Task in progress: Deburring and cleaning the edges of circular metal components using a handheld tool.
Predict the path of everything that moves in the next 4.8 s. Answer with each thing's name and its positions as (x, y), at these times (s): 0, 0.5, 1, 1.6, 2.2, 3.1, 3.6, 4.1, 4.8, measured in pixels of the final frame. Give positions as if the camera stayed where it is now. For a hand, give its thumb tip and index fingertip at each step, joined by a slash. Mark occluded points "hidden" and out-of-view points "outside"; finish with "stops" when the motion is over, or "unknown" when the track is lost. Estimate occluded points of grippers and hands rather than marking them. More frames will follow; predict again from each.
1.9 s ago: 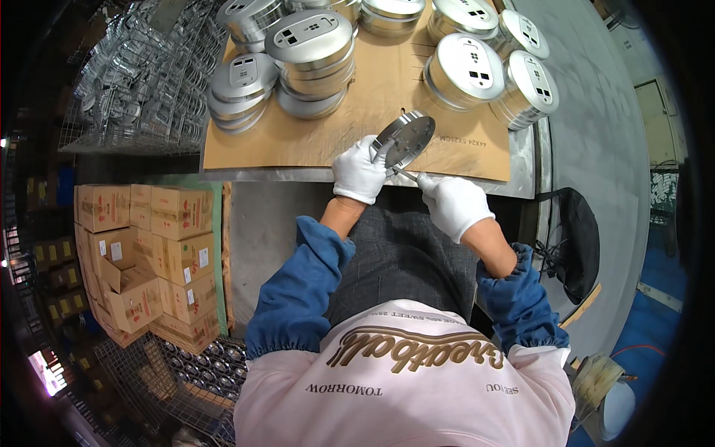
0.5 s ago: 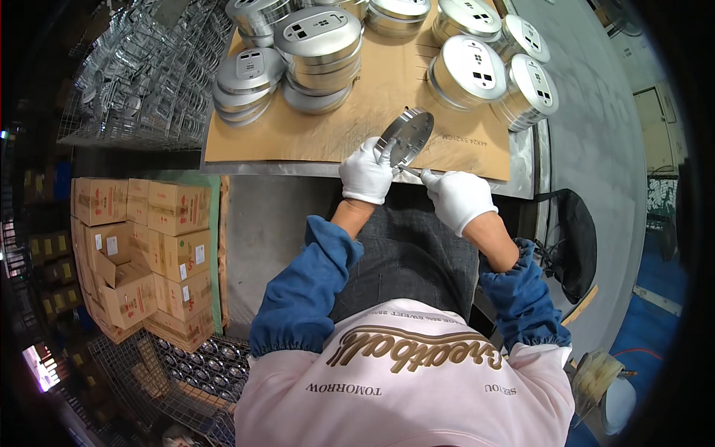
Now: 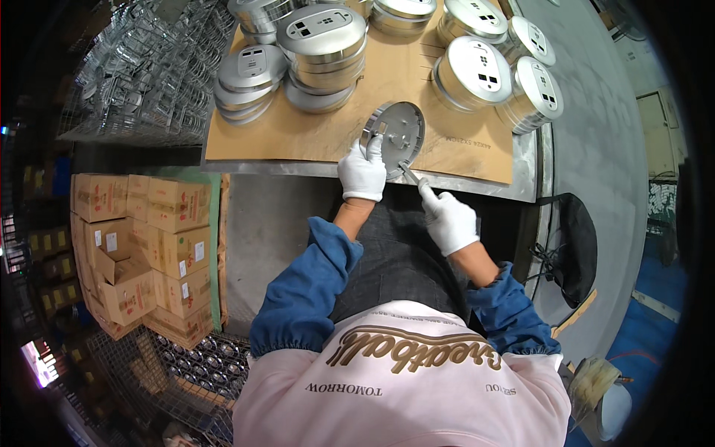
round metal cover with cutouts: (394, 136) (404, 139) (406, 143) (392, 139) (375, 152) (385, 133) (388, 134) (378, 133) (384, 137)
slim metal deburring tool: (416, 179) (414, 176) (417, 174) (421, 181) (419, 173) (423, 179) (422, 180) (424, 179) (478, 141)
left hand: (379, 134)/(371, 147) (389, 144)/(378, 145) (390, 152)/(382, 146) (378, 138)/(371, 148) (346, 123)/(356, 137) (369, 126)/(364, 133) (381, 147)/(380, 137) (372, 144)/(368, 138) (399, 178)/(406, 136)
right hand: (433, 206)/(423, 184) (441, 192)/(431, 181) (443, 188)/(437, 187) (427, 203)/(421, 179) (431, 200)/(426, 173) (434, 201)/(430, 175) (435, 202)/(430, 180) (434, 201)/(431, 181) (480, 166)/(483, 147)

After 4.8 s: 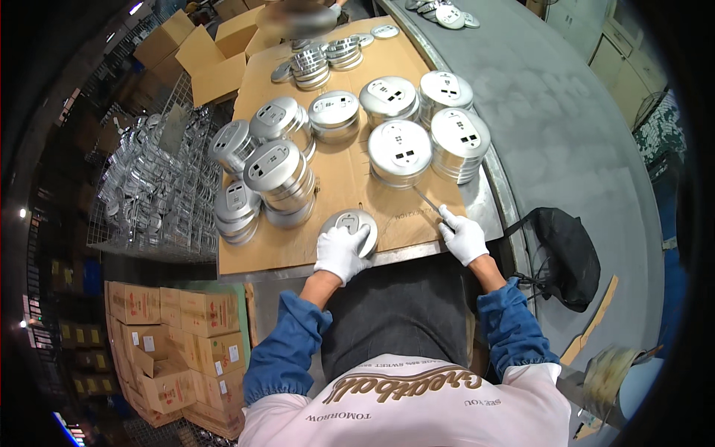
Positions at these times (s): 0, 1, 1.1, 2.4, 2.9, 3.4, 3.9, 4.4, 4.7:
round metal cover with cutouts: (350, 232) (399, 147) stops
round metal cover with cutouts: (273, 164) (273, 164) (273, 164) (273, 168) (362, 221) (361, 223) (367, 225) (377, 221) (379, 221)
slim metal deburring tool: (432, 206) (424, 207) (424, 207) (434, 198) (435, 197) (421, 235) (413, 254) (403, 248) (399, 246)
left hand: (368, 262)/(365, 227) (412, 184)/(412, 151) (414, 184)/(412, 151) (295, 194)/(255, 167) (353, 230)/(361, 225) (348, 237)/(347, 226) (349, 220)/(345, 222) (367, 219)/(355, 216) (369, 220)/(358, 218)
right hand: (441, 227)/(440, 209) (434, 224)/(431, 205) (434, 224)/(431, 205) (439, 216)/(440, 195) (442, 215)/(441, 195) (428, 253)/(428, 231) (427, 270)/(422, 253) (416, 260)/(413, 248) (413, 256)/(416, 253)

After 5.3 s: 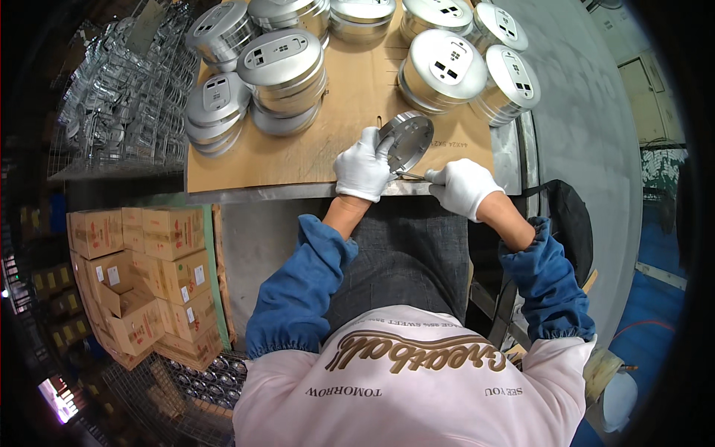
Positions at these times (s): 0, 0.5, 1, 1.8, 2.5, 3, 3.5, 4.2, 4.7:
round metal cover with cutouts: (403, 143) (392, 144) (405, 146) (394, 143) (400, 146) (373, 147) (379, 148) (393, 147) (393, 146)
slim metal deburring tool: (421, 178) (417, 184) (414, 177) (415, 179) (409, 176) (422, 177) (430, 183) (408, 183) (406, 179)
left hand: (389, 139)/(377, 137) (377, 138)/(367, 135) (391, 147)/(378, 141) (380, 143)/(367, 139) (387, 146)/(374, 142) (359, 145)/(346, 133) (356, 131)/(354, 146) (370, 152)/(366, 145) (372, 150)/(366, 146)
right hand: (438, 187)/(434, 180) (431, 203)/(424, 185) (434, 189)/(430, 181) (439, 193)/(429, 180) (435, 188)/(433, 187) (437, 207)/(429, 177) (443, 209)/(440, 184) (427, 201)/(423, 186) (427, 195)/(424, 189)

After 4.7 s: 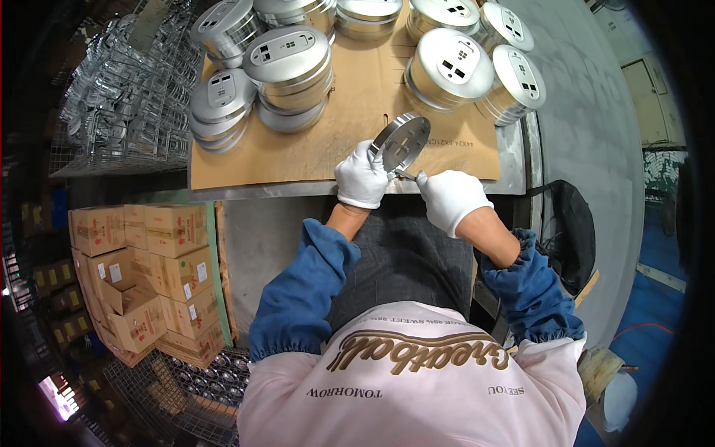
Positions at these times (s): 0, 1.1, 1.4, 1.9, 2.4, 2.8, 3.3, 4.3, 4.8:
round metal cover with cutouts: (401, 144) (404, 145) (400, 143) (375, 144) (384, 167) (374, 148) (385, 144) (373, 145) (389, 142)
slim metal deburring tool: (413, 178) (412, 178) (409, 175) (419, 175) (435, 149) (444, 135) (412, 176) (404, 179) (405, 176)
left hand: (380, 148)/(374, 144) (380, 151)/(375, 144) (377, 147)/(371, 144) (348, 138)/(351, 149) (345, 157)/(357, 159) (363, 136)/(357, 143) (380, 132)/(363, 144) (360, 131)/(354, 144) (382, 138)/(366, 147)
right hand: (435, 194)/(431, 187) (435, 193)/(428, 184) (436, 191)/(429, 184) (424, 199)/(423, 172) (423, 173)/(436, 141) (443, 162)/(449, 130) (434, 191)/(427, 177) (428, 206)/(417, 183) (432, 187)/(425, 179)

